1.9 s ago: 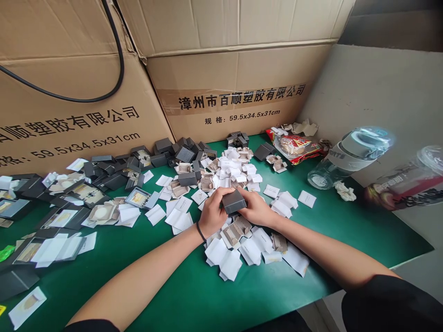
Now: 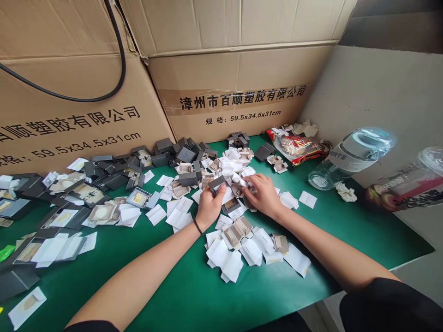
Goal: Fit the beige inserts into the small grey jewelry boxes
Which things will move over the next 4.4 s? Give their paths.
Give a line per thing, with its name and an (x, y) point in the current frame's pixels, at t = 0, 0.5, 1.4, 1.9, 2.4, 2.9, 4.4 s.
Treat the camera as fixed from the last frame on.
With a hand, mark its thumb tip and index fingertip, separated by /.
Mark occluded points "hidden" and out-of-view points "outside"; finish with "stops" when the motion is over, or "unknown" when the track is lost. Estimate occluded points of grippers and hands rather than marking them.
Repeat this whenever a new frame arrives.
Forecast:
white-beige box insert: (242, 183) (240, 186) (235, 182) (230, 182) (234, 184) (234, 185) (238, 188)
left hand: (226, 186)/(224, 187) (223, 187)/(226, 186) (226, 188)/(234, 183) (222, 188)/(230, 185) (225, 188)/(232, 187) (225, 190)/(232, 188) (232, 192)/(233, 194)
right hand: (244, 189)/(242, 183) (250, 190)/(240, 183) (255, 190)/(240, 181) (240, 199)/(235, 184) stops

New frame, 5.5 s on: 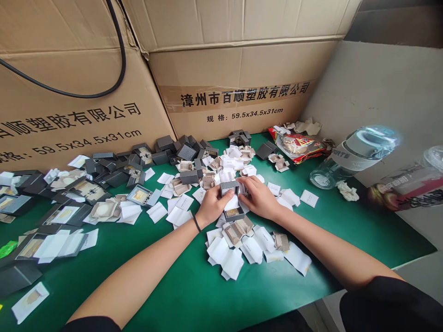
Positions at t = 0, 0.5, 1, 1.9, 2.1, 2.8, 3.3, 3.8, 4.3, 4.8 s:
left hand: (234, 190)/(234, 192) (234, 191)/(234, 192) (234, 191)/(234, 191) (234, 191)/(234, 192) (234, 190)/(234, 193) (227, 190)/(233, 188) (228, 188)/(232, 186) (227, 184)/(227, 184) (227, 185)/(228, 182) (232, 191)/(226, 185)

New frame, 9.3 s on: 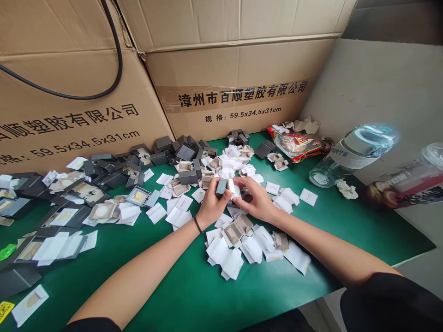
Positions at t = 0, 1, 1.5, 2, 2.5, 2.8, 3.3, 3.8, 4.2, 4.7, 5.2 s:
small grey hinged jewelry box: (226, 196) (226, 196) (226, 196) (227, 197) (224, 195) (220, 191) (217, 190) (216, 190) (222, 191) (225, 193) (227, 196)
white-beige box insert: (233, 187) (233, 188) (233, 189) (233, 193) (229, 190) (225, 188) (223, 188) (223, 188) (227, 189) (229, 189) (231, 190)
left hand: (230, 191)/(226, 185) (232, 189)/(227, 188) (233, 194)/(225, 185) (235, 198)/(226, 182) (231, 194)/(224, 183) (221, 185)/(219, 182) (215, 180)/(217, 181) (215, 180)/(217, 181) (224, 186)/(221, 183) (230, 190)/(224, 184) (234, 197)/(226, 184)
right hand: (235, 199)/(234, 181) (235, 200)/(232, 183) (235, 200)/(233, 183) (233, 204)/(231, 187) (231, 205)/(230, 186) (233, 203)/(229, 195) (234, 203)/(227, 194) (234, 201)/(230, 194) (233, 203)/(230, 193) (233, 203)/(231, 195) (234, 204)/(238, 196)

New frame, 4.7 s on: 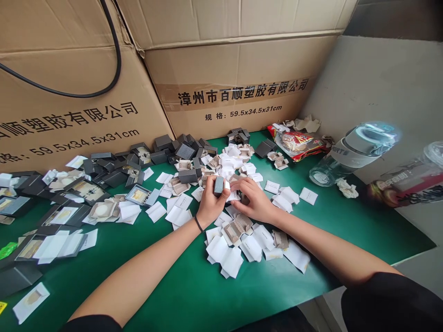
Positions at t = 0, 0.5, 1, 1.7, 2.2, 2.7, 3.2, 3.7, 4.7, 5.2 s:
left hand: (229, 189)/(223, 182) (234, 196)/(226, 183) (226, 188)/(221, 182) (222, 183)/(219, 180) (225, 185)/(218, 182) (222, 182)/(216, 181) (218, 180)/(215, 180) (223, 183)/(218, 182) stops
right hand: (233, 202)/(231, 193) (234, 203)/(237, 195) (233, 201)/(234, 194) (233, 199)/(232, 188) (233, 200)/(231, 191) (234, 198)/(229, 192) (237, 193)/(228, 190) (235, 196)/(230, 189) (233, 201)/(228, 189) (233, 200)/(229, 189)

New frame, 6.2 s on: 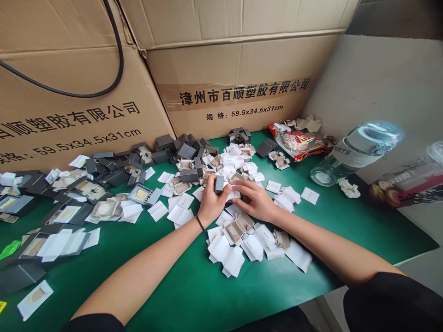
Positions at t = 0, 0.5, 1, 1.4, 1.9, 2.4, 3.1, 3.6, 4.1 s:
left hand: (229, 184)/(222, 182) (230, 185)/(222, 182) (222, 182)/(218, 182) (218, 179)/(215, 178) (217, 179)/(215, 177) (223, 180)/(218, 182) (233, 188)/(226, 184) stops

